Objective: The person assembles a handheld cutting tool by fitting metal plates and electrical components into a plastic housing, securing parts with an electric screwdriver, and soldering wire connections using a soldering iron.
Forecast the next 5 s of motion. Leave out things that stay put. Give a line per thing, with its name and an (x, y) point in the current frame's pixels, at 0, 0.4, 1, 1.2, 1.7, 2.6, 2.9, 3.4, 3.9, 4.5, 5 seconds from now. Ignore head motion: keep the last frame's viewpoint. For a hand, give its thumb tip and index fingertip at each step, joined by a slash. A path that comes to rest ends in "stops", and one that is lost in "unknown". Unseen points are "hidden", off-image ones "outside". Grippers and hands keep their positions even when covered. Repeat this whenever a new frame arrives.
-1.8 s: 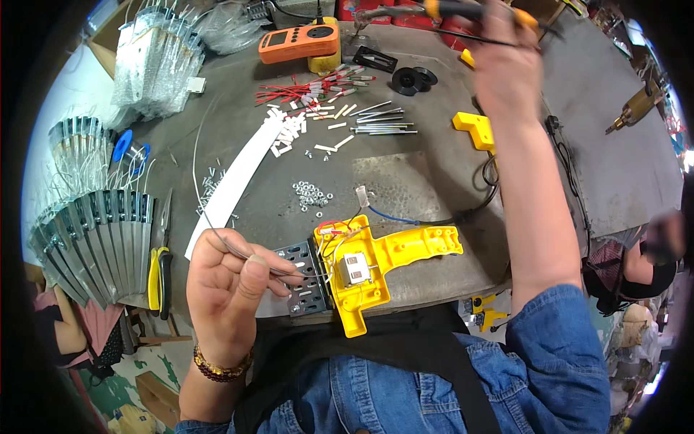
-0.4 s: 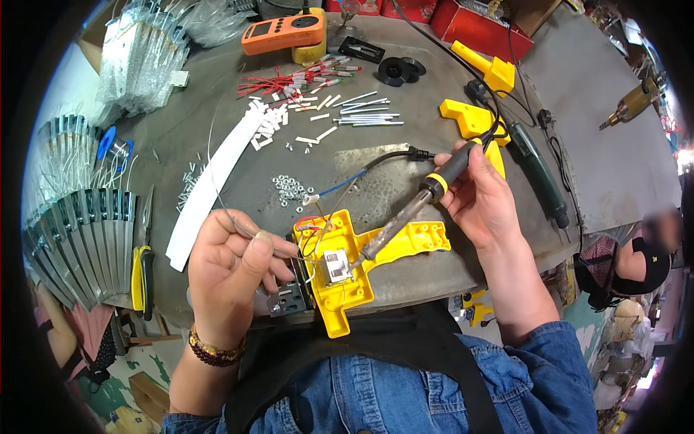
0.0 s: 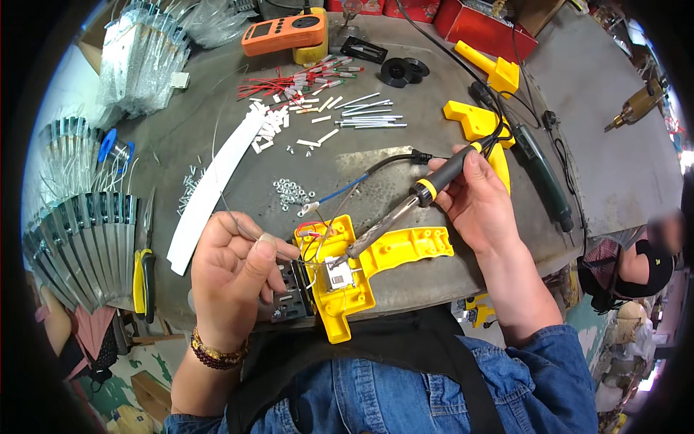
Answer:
thin silver solder wire: (226, 205) (227, 209) (235, 207) (235, 206) (241, 204) (260, 181) stops
short white insulated wire: (316, 248) (316, 248) (316, 248) (316, 248) (316, 248) (318, 247) (314, 259) (303, 262) (304, 265) (303, 266) (293, 266)
left hand: (266, 238)/(256, 232) (266, 239)/(256, 232) (277, 243)/(265, 235) (279, 243)/(266, 236) (286, 244)/(271, 241) (303, 255)/(303, 242) (295, 261)/(297, 254) (299, 266)/(298, 252) (301, 268)/(301, 252) (301, 271)/(300, 248) (295, 273)/(294, 246)

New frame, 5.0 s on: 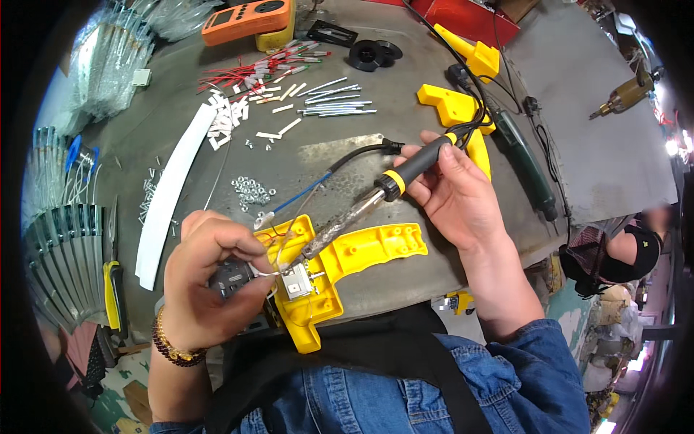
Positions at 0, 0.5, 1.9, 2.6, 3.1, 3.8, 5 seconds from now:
black and yellow soldering iron: (394, 182) hidden hidden (406, 184) hidden hidden (420, 179)

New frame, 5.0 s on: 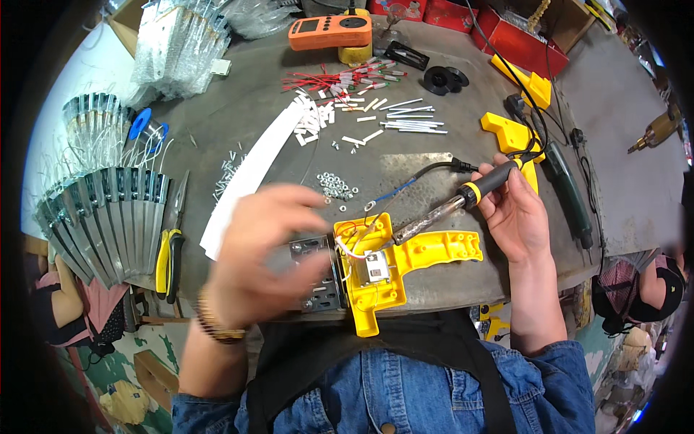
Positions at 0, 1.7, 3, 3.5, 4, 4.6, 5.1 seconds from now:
black and yellow soldering iron: (472, 193) hidden (453, 209) (453, 205) (447, 206) stops
thin silver solder wire: (307, 171) (270, 207) (288, 200) (289, 198) (223, 130) hidden hidden
left hand: (306, 249)/(303, 228) (322, 272)/(302, 260) (335, 271)/(321, 255) (337, 270)/(323, 256) (238, 222)/(220, 194) (354, 234)/(371, 197) (356, 222)/(370, 200)

